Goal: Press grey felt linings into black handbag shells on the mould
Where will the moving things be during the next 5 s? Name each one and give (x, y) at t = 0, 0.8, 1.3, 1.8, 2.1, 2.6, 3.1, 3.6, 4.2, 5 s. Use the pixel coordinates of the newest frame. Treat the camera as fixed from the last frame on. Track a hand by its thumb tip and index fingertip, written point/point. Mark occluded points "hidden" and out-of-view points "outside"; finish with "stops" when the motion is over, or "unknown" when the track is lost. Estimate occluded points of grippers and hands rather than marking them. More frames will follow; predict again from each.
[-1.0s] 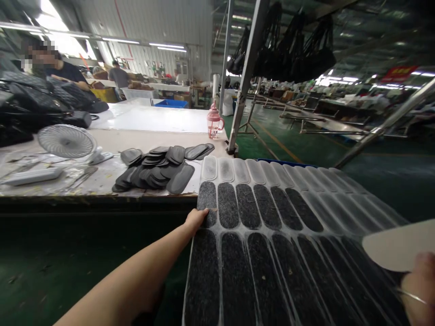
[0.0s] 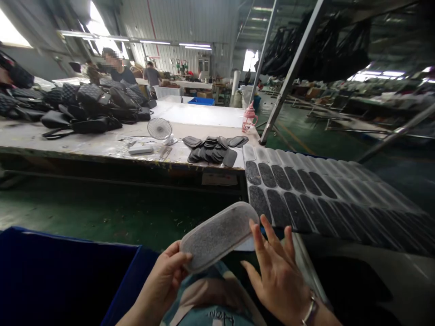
grey oval felt lining: (219, 236) (206, 252) (227, 258) (244, 234) (229, 241) (226, 249) (253, 246) (237, 238) (238, 239) (229, 237)
black handbag shell on mould: (218, 232) (218, 232) (218, 232) (218, 232) (218, 232) (218, 232) (222, 233) (228, 237) (230, 238) (226, 241)
left hand: (193, 256)/(193, 246) (174, 267)/(177, 255) (194, 257)/(198, 247) (217, 237)/(222, 232) (226, 239)/(229, 230) (221, 254)/(232, 244) (192, 233)/(189, 232) (194, 243)/(194, 233) (200, 220)/(202, 223) (190, 228)/(193, 228)
right hand: (248, 259)/(254, 229) (247, 252)/(257, 224) (251, 253)/(256, 226) (261, 239)/(270, 228) (251, 257)/(251, 238) (242, 236)/(235, 196) (261, 234)/(265, 223) (244, 229)/(249, 218) (244, 231)/(251, 214) (237, 229)/(243, 214)

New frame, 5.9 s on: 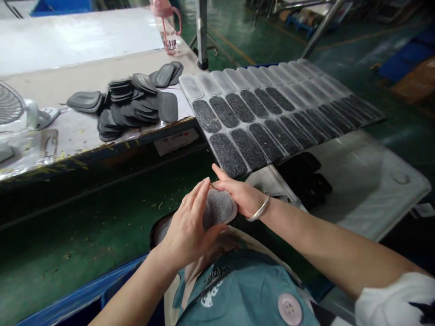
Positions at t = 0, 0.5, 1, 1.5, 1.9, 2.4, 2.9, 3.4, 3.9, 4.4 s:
black handbag shell on mould: (194, 226) (194, 226) (196, 221) (198, 220) (202, 219) (205, 219) (201, 220) (204, 220) (204, 222) (202, 223)
left hand: (223, 223)/(213, 183) (217, 230)/(230, 205) (221, 232)/(227, 208) (223, 226)/(225, 203) (222, 219)/(230, 202) (220, 217)/(229, 202) (204, 242)/(201, 218) (212, 245)/(204, 219) stops
right hand: (213, 181)/(212, 165) (231, 196)/(224, 173) (222, 193)/(219, 194) (223, 190)/(223, 195) (237, 204)/(229, 184) (244, 209)/(230, 188) (216, 199)/(209, 188) (206, 192)/(209, 196) (192, 212)/(182, 205) (179, 212)/(177, 209)

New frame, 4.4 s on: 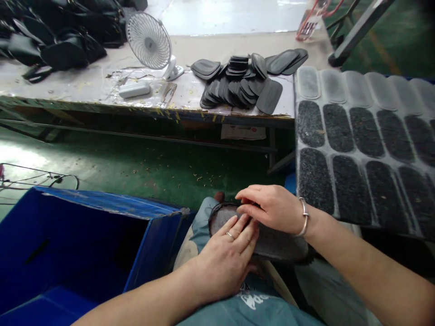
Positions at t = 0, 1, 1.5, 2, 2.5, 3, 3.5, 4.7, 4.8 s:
grey oval felt lining: (258, 234) (253, 234) (253, 233) (254, 233) (256, 231) (256, 231) (253, 230) (249, 230) (249, 231)
black handbag shell on mould: (258, 234) (241, 233) (243, 232) (257, 237) (258, 230) (258, 229) (255, 228) stops
left hand: (258, 267)/(261, 230) (250, 259)/(259, 230) (249, 257)/(259, 230) (248, 254)/(259, 233) (240, 253)/(257, 248) (239, 255)/(248, 258) (241, 256)/(250, 256) (254, 259)/(266, 246) (254, 259)/(266, 246)
right hand: (239, 207)/(237, 201) (216, 208)/(218, 209) (213, 209)/(213, 207) (272, 236)/(262, 226) (282, 260)/(277, 259) (289, 269)/(279, 264) (298, 268)/(294, 257) (308, 236)/(294, 220) (308, 236)/(293, 219)

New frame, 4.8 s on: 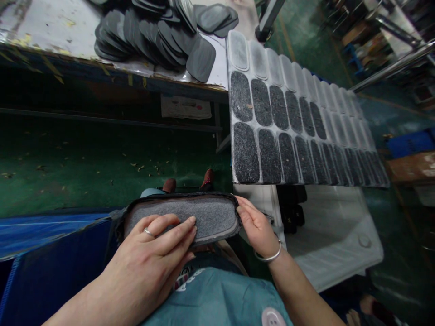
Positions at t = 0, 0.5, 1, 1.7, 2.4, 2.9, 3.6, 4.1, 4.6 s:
grey oval felt lining: (184, 222) (180, 222) (192, 221) (198, 222) (189, 222) (191, 222) (188, 222) (197, 222) (196, 220)
black handbag shell on mould: (181, 220) (178, 220) (192, 219) (199, 220) (189, 220) (190, 220) (187, 220) (198, 220) (196, 219)
left hand: (187, 253)/(200, 234) (187, 260)/(199, 237) (106, 223)/(123, 211) (125, 222)/(129, 213) unknown
right hand: (239, 208)/(228, 195) (239, 209)/(233, 195) (237, 213)/(232, 203) (239, 213)/(234, 198) (241, 210)/(228, 200) (239, 211)/(230, 198) (241, 208)/(229, 204) stops

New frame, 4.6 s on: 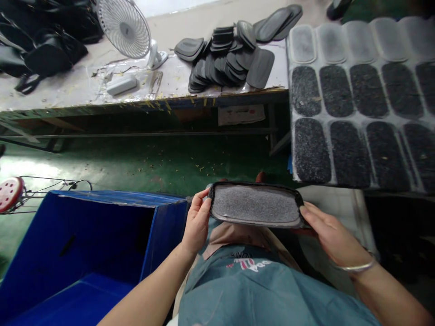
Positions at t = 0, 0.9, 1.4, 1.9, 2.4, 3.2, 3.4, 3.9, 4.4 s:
left hand: (208, 200)/(209, 191) (239, 185)/(249, 177) (239, 179)/(240, 183) (243, 181)/(240, 181) (242, 181)/(239, 179) (225, 180)/(229, 183) (227, 181)/(227, 184) (242, 182)/(239, 179) (241, 181)/(237, 184)
right hand: (301, 209)/(287, 203) (273, 189)/(262, 175) (266, 183)/(256, 178) (260, 181)/(255, 178) (253, 177)/(255, 181) stops

